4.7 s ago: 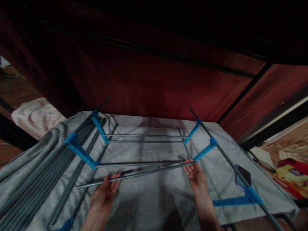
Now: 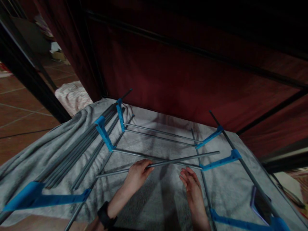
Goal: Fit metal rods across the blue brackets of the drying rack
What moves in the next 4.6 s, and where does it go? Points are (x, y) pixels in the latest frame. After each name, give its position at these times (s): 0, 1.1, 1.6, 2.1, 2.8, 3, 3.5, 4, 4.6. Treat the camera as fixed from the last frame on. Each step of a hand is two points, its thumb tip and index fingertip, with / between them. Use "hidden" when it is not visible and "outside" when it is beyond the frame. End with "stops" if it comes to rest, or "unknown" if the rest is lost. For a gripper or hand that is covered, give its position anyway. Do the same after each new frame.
gray metal rod: (158, 164) (158, 173) (159, 173) (158, 173) (154, 170) (152, 169) stops
left hand: (152, 168)/(153, 167) (140, 173)/(144, 173) (139, 176)/(145, 172) (137, 174)/(142, 169) (111, 163)/(110, 158) (112, 161)/(107, 157) (113, 161)/(105, 157) (116, 160)/(112, 163) (120, 160)/(115, 163)

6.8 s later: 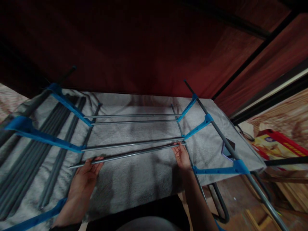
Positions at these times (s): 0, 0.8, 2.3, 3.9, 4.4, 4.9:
right hand: (180, 143)/(180, 144) (181, 144)/(180, 145) (182, 144)/(181, 145) (189, 148)/(185, 147) (190, 149)/(186, 150) (174, 152)/(175, 149)

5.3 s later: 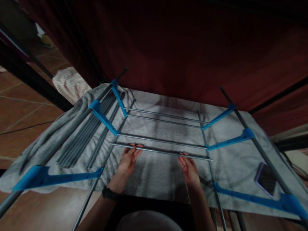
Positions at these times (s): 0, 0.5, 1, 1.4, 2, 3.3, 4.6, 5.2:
left hand: (136, 147)/(134, 146) (138, 146)/(132, 150) (139, 145)/(133, 150) (139, 145)/(134, 150) (139, 145)/(133, 151) (136, 148)/(135, 147) (137, 146)/(136, 147) (134, 147)/(129, 151)

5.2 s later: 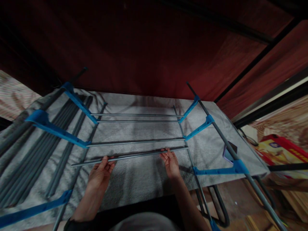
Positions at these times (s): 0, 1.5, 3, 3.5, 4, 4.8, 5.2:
gray metal rod: (137, 155) (136, 156) (146, 156) (140, 157) (132, 158) (136, 158) (137, 158)
left hand: (110, 157)/(104, 162) (105, 157)/(104, 160) (89, 159)/(85, 163) (99, 160)/(96, 160) (96, 162)/(90, 165) (87, 164)/(80, 166) (92, 161)/(90, 165)

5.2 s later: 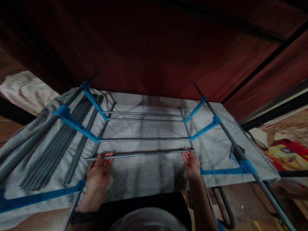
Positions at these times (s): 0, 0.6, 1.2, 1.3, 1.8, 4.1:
gray metal rod: (143, 154) (133, 152) (121, 107) (141, 96) (150, 148) (149, 154)
left hand: (103, 154)/(101, 158) (133, 152)/(130, 152) (147, 145)/(150, 139) (140, 142)/(143, 135) (137, 155)/(138, 153) (102, 155)/(95, 155)
right hand: (190, 150)/(190, 152) (181, 152)/(182, 153) (155, 159)/(152, 158) (159, 158)/(159, 156) (175, 148)/(176, 145) (187, 153)/(188, 151)

